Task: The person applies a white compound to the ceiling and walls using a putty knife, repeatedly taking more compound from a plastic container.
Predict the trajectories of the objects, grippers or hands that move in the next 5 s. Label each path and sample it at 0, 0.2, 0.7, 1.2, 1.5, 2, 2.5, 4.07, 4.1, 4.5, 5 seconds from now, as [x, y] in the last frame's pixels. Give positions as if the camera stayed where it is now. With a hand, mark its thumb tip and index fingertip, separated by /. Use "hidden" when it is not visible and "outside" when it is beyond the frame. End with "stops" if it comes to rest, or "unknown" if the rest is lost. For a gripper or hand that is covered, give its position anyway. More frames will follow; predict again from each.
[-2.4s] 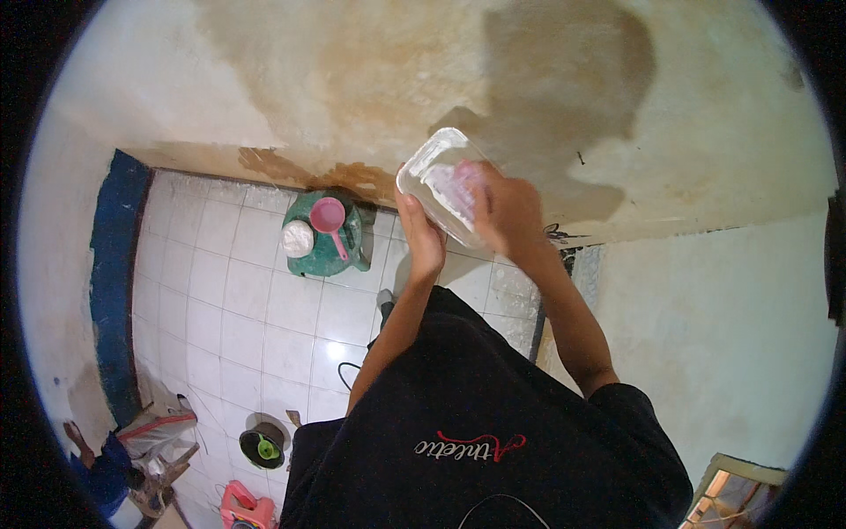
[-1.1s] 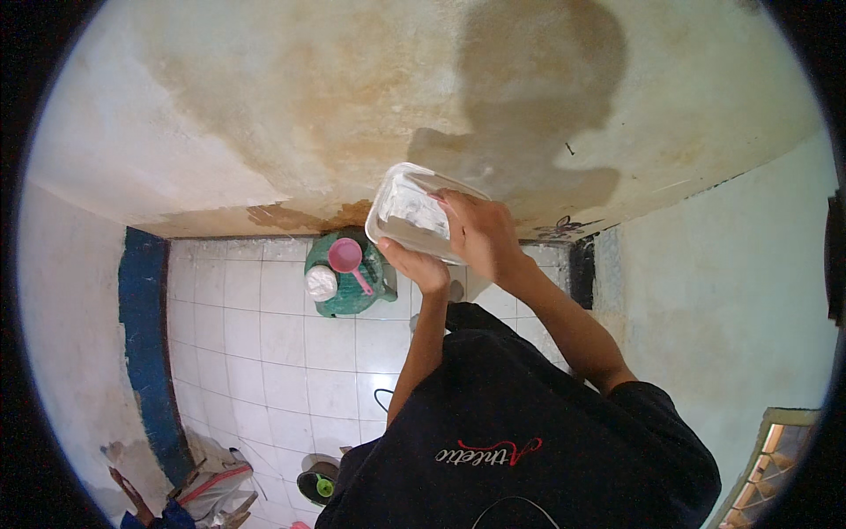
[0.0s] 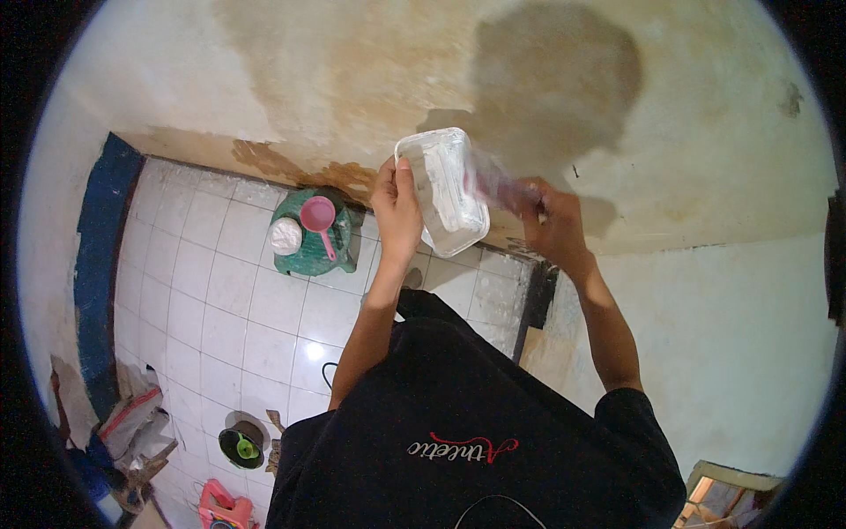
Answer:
translucent rectangular plastic container: [444, 190] [455, 194] [440, 186] [436, 185] [436, 183] [416, 166] [418, 171] [431, 170] stops
pink putty knife: [494, 185] [481, 155] [481, 200] [486, 180] [472, 165] [418, 168] [420, 170] [471, 193] [478, 188] [481, 180] [473, 171]
left hand: [401, 163]/[420, 166] [410, 164]/[427, 165] [402, 161]/[416, 161] [391, 166]/[408, 161] [395, 182]/[400, 166] [374, 194]/[381, 175] [375, 198]/[377, 180] [382, 175]/[374, 149] [382, 175]/[374, 149] [380, 173]/[372, 147] [378, 176]/[376, 154]
right hand: [515, 197]/[512, 185] [510, 180]/[507, 165] [508, 210]/[503, 198] [503, 200]/[500, 188] [486, 182]/[487, 163] [437, 192]/[437, 161] [432, 204]/[437, 172] [494, 199]/[490, 189] [496, 197]/[492, 187] [496, 193]/[495, 181] [486, 188]/[484, 170]

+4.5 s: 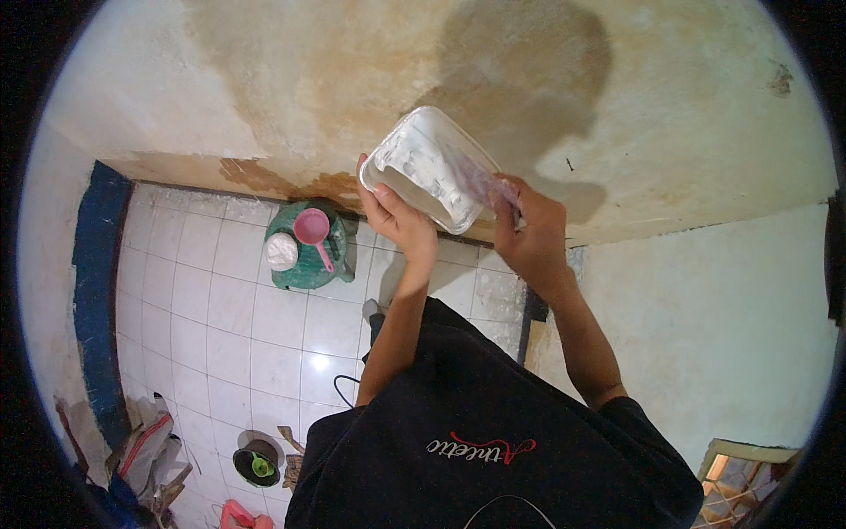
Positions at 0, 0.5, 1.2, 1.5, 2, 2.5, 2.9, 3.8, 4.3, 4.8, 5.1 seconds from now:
pink putty knife: [480, 183] [471, 174] [468, 174] [485, 163] [484, 154] [490, 156] [490, 149] [426, 179] [432, 167] [426, 164] [424, 173]
left hand: [377, 183]/[366, 157] [375, 186]/[370, 164] [370, 193]/[391, 161] [372, 190]/[392, 160] [373, 190]/[397, 158] [375, 189]/[396, 157] [373, 188]/[395, 155] [379, 185]/[404, 160] [382, 185]/[407, 162] [386, 187]/[400, 166] [382, 185]/[396, 164]
right hand: [496, 195]/[494, 183] [485, 190]/[481, 173] [488, 193]/[481, 170] [499, 180]/[496, 155] [498, 169]/[493, 150] [509, 169]/[499, 151] [508, 163]/[497, 144] [439, 198]/[434, 169] [442, 186]/[438, 156] [430, 179]/[428, 152] [450, 188]/[436, 167]

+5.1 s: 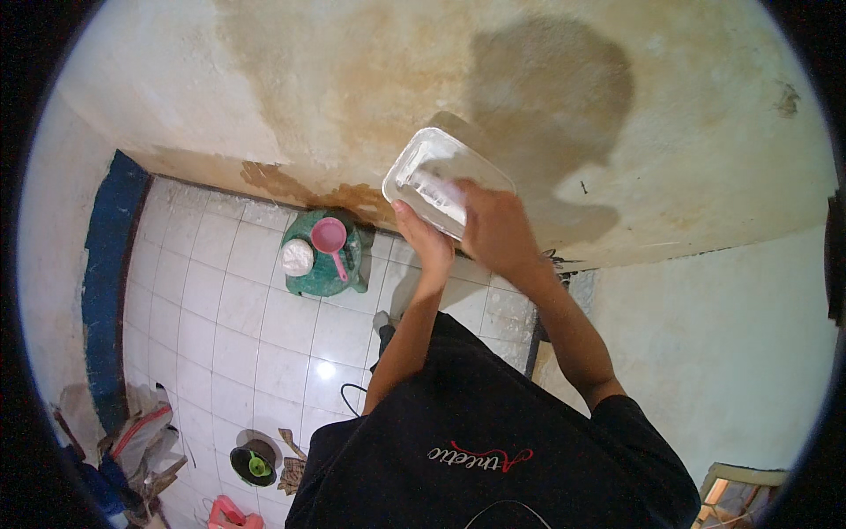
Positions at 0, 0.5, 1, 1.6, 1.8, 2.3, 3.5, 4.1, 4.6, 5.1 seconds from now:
translucent rectangular plastic container: [442, 183] [449, 202] [465, 220] [465, 216] [458, 213] [446, 215] [460, 242] [458, 243] [462, 248] [465, 253]
pink putty knife: [442, 193] [464, 194] [473, 207] [467, 213] [451, 214] [453, 213] [471, 222] [467, 234] [470, 240] [475, 242]
left hand: [400, 201]/[414, 181] [398, 201]/[426, 176] [422, 206]/[449, 192] [418, 210]/[443, 194] [411, 211]/[436, 193] [401, 210]/[430, 195] [422, 241]/[440, 210] [432, 231]/[459, 213] [409, 229]/[454, 208] [411, 227]/[454, 214]
right hand: [465, 208]/[453, 187] [482, 195]/[483, 182] [484, 217]/[484, 188] [479, 225]/[476, 193] [469, 227]/[466, 197] [466, 219]/[462, 192] [489, 219]/[486, 192] [480, 236]/[478, 206] [486, 232]/[487, 213] [485, 234]/[477, 221]

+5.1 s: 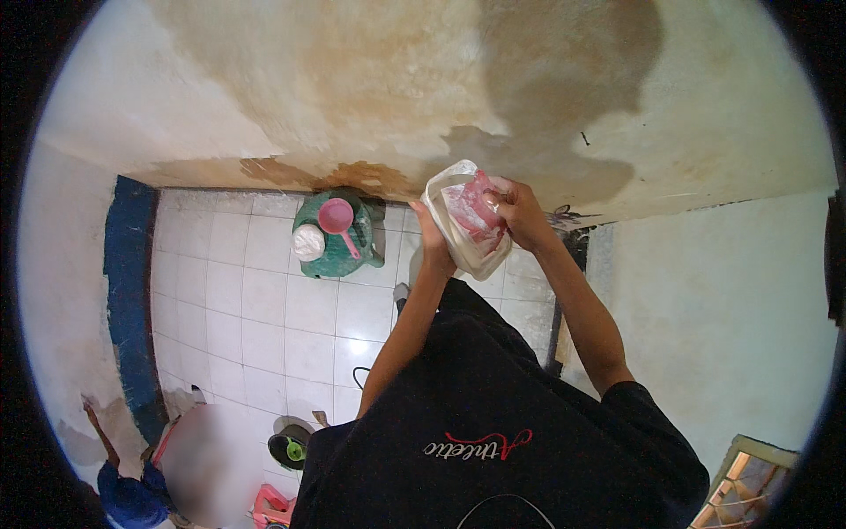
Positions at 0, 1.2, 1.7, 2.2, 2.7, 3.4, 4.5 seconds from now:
translucent rectangular plastic container: [467, 221] [495, 223] [397, 238] [370, 237] [325, 237] [343, 234] [338, 232]
pink putty knife: [476, 208] [557, 266] [594, 217] [685, 167] [594, 198] [698, 164] [664, 173]
left hand: [408, 201]/[452, 181] [459, 194]/[495, 187] [360, 225]/[391, 212] [328, 230]/[364, 207] [304, 234]/[316, 210] [313, 231]/[332, 210] [304, 223]/[321, 202]
right hand: [485, 199]/[476, 186] [587, 289]/[576, 269] [606, 221]/[603, 210] [706, 173]/[693, 158] [602, 195]/[597, 189] [710, 199]/[707, 175] [681, 186]/[674, 168]

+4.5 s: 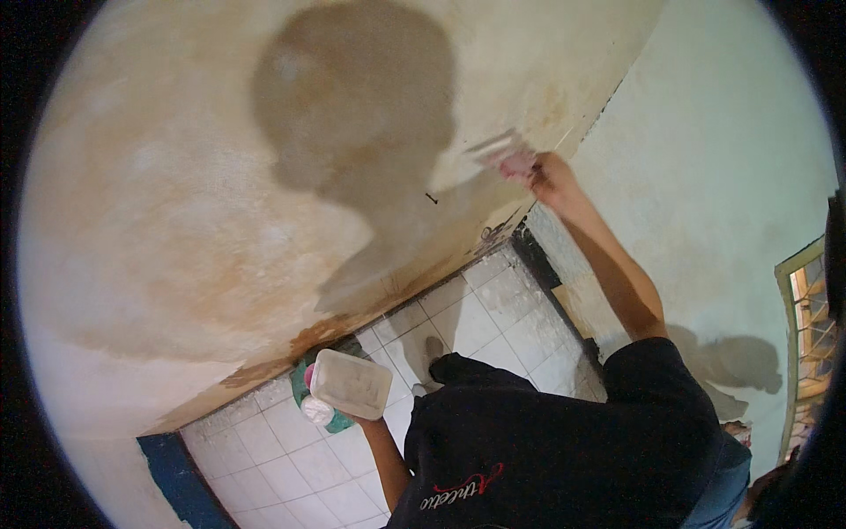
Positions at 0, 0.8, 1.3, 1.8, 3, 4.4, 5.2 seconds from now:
translucent rectangular plastic container: [352, 384] [354, 398] [345, 406] [343, 411] [341, 412] [331, 356] [335, 350]
pink putty knife: [509, 157] [491, 175] [534, 27] [498, 136] [491, 176] [514, 197] [515, 164]
left hand: [323, 394]/[324, 371] [330, 413]/[331, 387] [325, 417]/[323, 390] [327, 419]/[323, 391] [327, 403]/[325, 384] [314, 348]/[321, 326] [324, 337]/[329, 320]
right hand: [525, 152]/[511, 148] [489, 161]/[485, 155] [556, 26]/[539, 30] [512, 113]/[504, 115] [504, 172]/[495, 173] [519, 193]/[514, 199] [529, 177]/[521, 173]

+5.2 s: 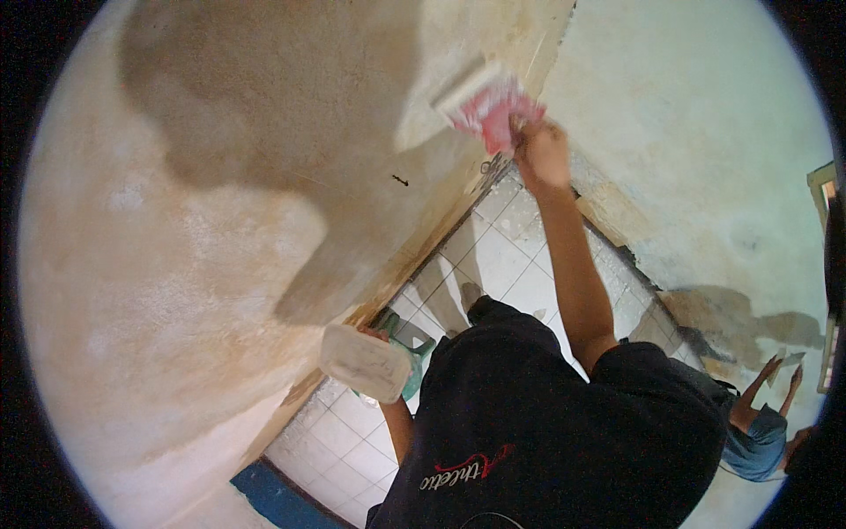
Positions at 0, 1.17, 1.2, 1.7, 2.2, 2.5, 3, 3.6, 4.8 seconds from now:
translucent rectangular plastic container: [365, 362] [363, 373] [364, 374] [369, 386] [370, 369] [366, 387] [369, 396] [375, 380] [389, 388]
pink putty knife: [492, 108] [464, 131] [461, 128] [445, 187] [463, 115] [467, 180] [460, 156] [449, 185] [478, 135]
left hand: [349, 356]/[350, 333] [346, 370]/[345, 352] [347, 370]/[349, 351] [350, 382]/[352, 361] [347, 371]/[349, 347] [351, 376]/[355, 353] [365, 384]/[355, 370] [363, 376]/[357, 360] [370, 380]/[363, 369]
right hand: [514, 121]/[503, 118] [481, 123]/[472, 127] [485, 123]/[476, 124] [460, 179]/[452, 180] [490, 119]/[479, 111] [482, 169]/[475, 170] [470, 157]/[466, 157] [453, 179]/[448, 183] [500, 135]/[490, 131]

